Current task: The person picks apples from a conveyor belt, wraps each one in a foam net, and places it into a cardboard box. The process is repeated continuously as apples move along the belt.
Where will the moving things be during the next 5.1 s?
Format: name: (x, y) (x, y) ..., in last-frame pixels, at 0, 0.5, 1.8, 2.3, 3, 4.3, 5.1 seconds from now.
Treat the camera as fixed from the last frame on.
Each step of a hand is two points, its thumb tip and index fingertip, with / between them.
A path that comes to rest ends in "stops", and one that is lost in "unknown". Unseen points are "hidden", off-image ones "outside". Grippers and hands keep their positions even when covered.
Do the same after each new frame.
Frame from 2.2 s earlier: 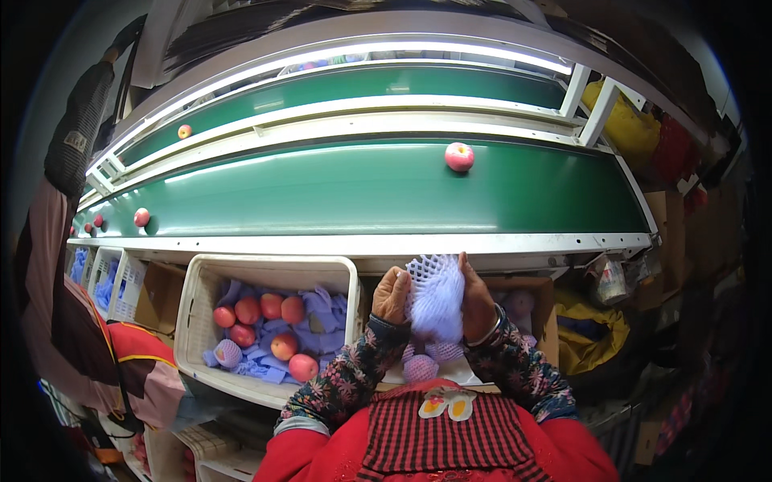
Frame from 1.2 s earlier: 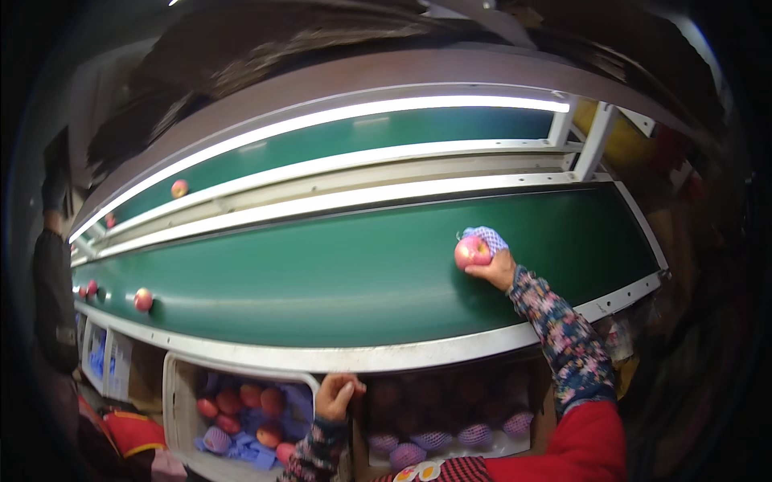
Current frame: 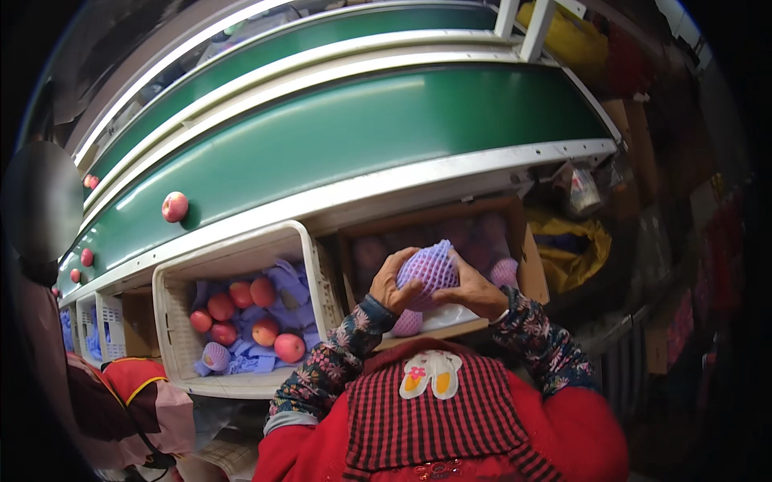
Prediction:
red apple: (428, 272) (449, 313) stops
purple foam net: (428, 272) (449, 315) stops
red apple: (175, 206) (175, 206) (175, 206) (175, 206) (175, 206) (522, 271) (488, 304)
purple foam net: hidden hidden (320, 286) (359, 335) (486, 259) (510, 241) (487, 305)
left hand: (420, 281)/(414, 247) (362, 284)/(359, 265) (302, 275)/(284, 267) (354, 292)/(348, 288) (466, 141)/(436, 106) (489, 250)/(496, 221) (466, 315)/(473, 298)
right hand: (439, 290)/(434, 251) (447, 307)/(450, 312) (355, 288)/(338, 258) (370, 317)/(359, 308) (498, 275)/(495, 263) (547, 307)/(537, 229) (485, 307)/(486, 283)

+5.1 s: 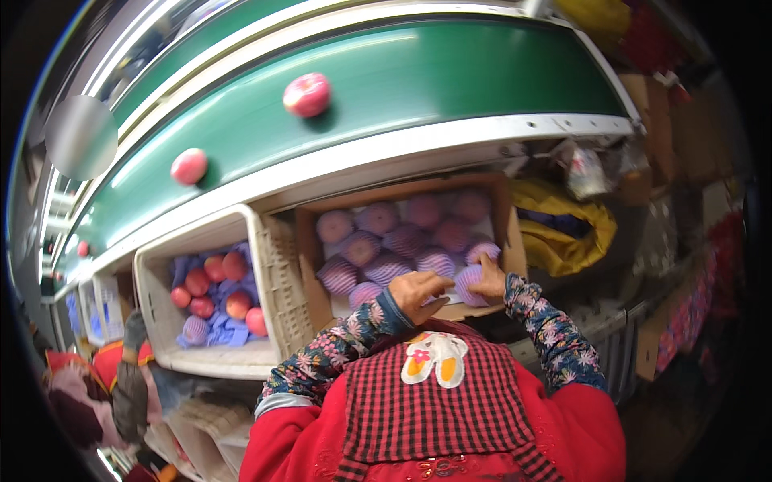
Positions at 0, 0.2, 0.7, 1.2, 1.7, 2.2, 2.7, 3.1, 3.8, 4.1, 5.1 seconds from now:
dark red apple with yellow patch: (306, 95) (306, 95) (306, 95) (306, 95) (519, 51) (467, 42) (300, 145) (213, 315) (236, 406) (278, 446) hidden
red apple: (189, 166) (189, 166) (189, 166) (189, 166) (189, 166) (444, 90) (300, 185) (249, 294) (269, 275) stops
purple foam net: hidden hidden hidden hidden (246, 233) (421, 102) (285, 209) (235, 299) (276, 382) (309, 414) (288, 360)
left hand: (441, 302)/(449, 285) (397, 313)/(398, 297) (277, 297)/(274, 287) (304, 285)/(298, 272) (271, 226)/(264, 206) (437, 104)/(430, 103) (286, 194)/(300, 169) (245, 291)/(241, 284) (284, 376)/(267, 344) (308, 406)/(295, 385) (311, 362)/(296, 347)
right hand: (470, 289)/(474, 262) (475, 295)/(470, 269) (488, 282)/(481, 258) (455, 249)/(453, 229) (515, 88)/(538, 64) (466, 96)/(485, 58) (359, 182)/(366, 112) (294, 296)/(274, 253) (315, 379)/(283, 344) (342, 399)/(296, 375) (299, 373)/(274, 358)

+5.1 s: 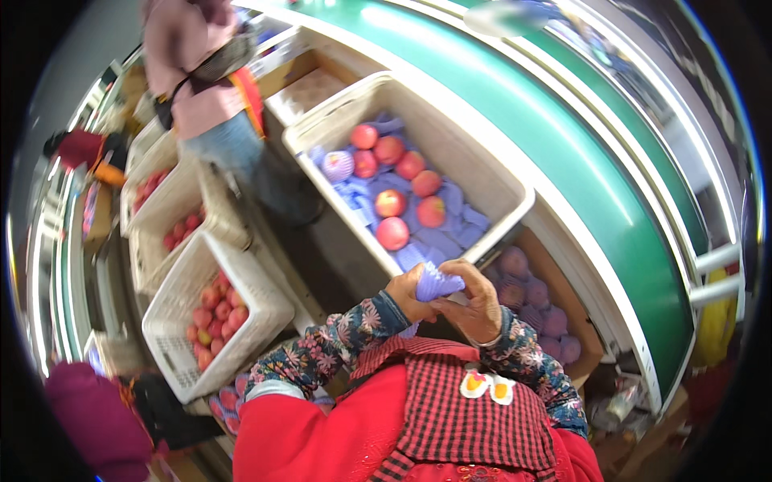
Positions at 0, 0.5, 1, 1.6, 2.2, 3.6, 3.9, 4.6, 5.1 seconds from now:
purple foam net: (435, 284) (470, 305) (528, 275) (524, 305) (522, 343) (542, 319) (570, 350) (526, 399) (519, 401)
red apple: (364, 164) (364, 164) (364, 164) (364, 164) (367, 159) (537, 346) (566, 352) (526, 399) (519, 401)
left hand: (442, 306)/(438, 282) (478, 307)/(490, 266) (506, 252)/(508, 258) (417, 218)/(415, 197) (378, 165)/(366, 152) (517, 303)/(522, 311) (533, 334)/(532, 326) (508, 352)/(515, 337) (487, 344)/(491, 335)
right hand: (438, 303)/(447, 273) (480, 299)/(482, 286) (564, 254)/(548, 250) (536, 311)/(532, 295) (534, 352)/(528, 341) (550, 373)/(534, 321) (531, 351)/(569, 346) (518, 405)/(540, 393) (519, 411)/(531, 389)

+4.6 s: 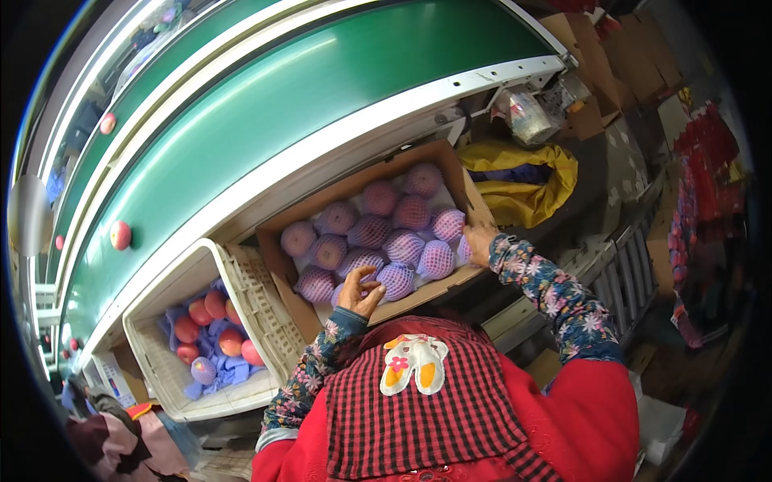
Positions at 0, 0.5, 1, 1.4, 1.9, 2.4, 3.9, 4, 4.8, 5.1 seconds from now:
red apple: (121, 235) (121, 235) (121, 235) (121, 235) (234, 108) (231, 95) hidden hidden hidden hidden
brown cardboard sheet: hidden hidden hidden hidden hidden hidden hidden hidden (135, 320) (275, 244)
left hand: (384, 289)/(373, 269) (370, 306)/(365, 293) (368, 320)/(362, 308) (329, 321)/(321, 300) (280, 134)/(237, 98) (299, 145)/(281, 113) (178, 303)/(170, 291) (180, 303)/(172, 291) (126, 351)/(125, 300) (238, 269)/(249, 249)
right hand: (470, 259)/(467, 224) (481, 253)/(460, 230) (471, 245)/(460, 242) (477, 255)/(471, 237) (372, 183)/(367, 170) (330, 135)/(326, 128) unknown

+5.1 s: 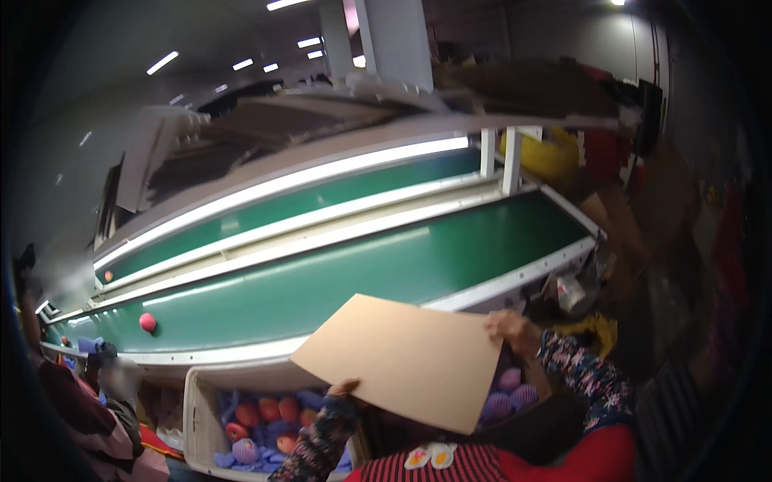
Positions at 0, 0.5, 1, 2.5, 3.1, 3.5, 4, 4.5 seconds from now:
brown cardboard sheet: (404, 359) (440, 378) (475, 371) (443, 351) stops
white molded fruit tray: (386, 88) (386, 88) (386, 88) (386, 88) (384, 69) (364, 94) (363, 97) (379, 102)
left hand: (357, 375)/(365, 367) (401, 415)/(417, 412) (417, 431)/(423, 422) (444, 415)/(438, 383) (384, 370)/(374, 341) (448, 362)/(449, 341) (397, 109)/(394, 118) (385, 105)/(381, 111)
right hand: (508, 331)/(498, 329) (516, 380)/(516, 364) (529, 355)/(531, 338) (438, 131)/(432, 113) (416, 80)/(414, 58) (396, 126)/(384, 85) (401, 114)/(391, 88) (423, 86)/(407, 59)

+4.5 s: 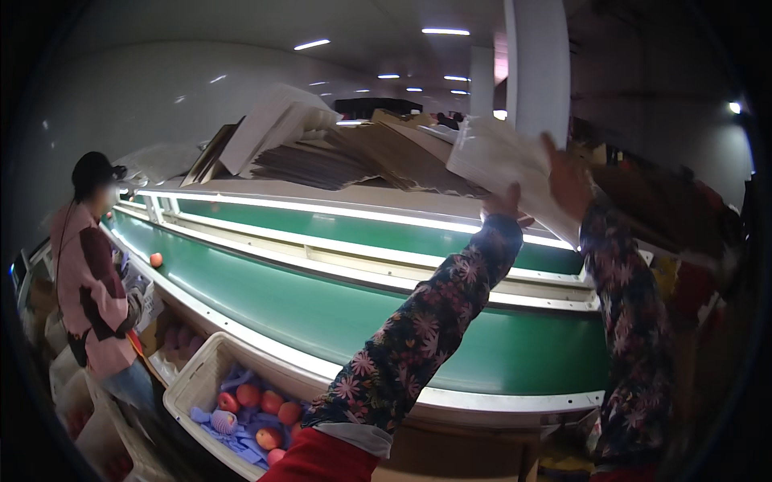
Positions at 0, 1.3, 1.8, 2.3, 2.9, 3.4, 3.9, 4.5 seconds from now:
white molded fruit tray: (509, 171) (444, 473) (437, 468) (472, 462) stops
purple foam net: hidden hidden hidden hidden (356, 460) outside (377, 466) (386, 461)
left hand: (515, 178)/(508, 182) outside (289, 419)/(284, 412) (324, 415)/(325, 409) (352, 451)/(359, 425) (376, 469)/(374, 460) (365, 461)/(360, 447) (366, 466)/(371, 451)
right hand: (559, 171)/(551, 136) (472, 479)/(482, 444) outside/(454, 460) outside (360, 460)/(368, 439) (387, 473)/(382, 466) (399, 464)/(390, 450) (392, 450)/(414, 454)

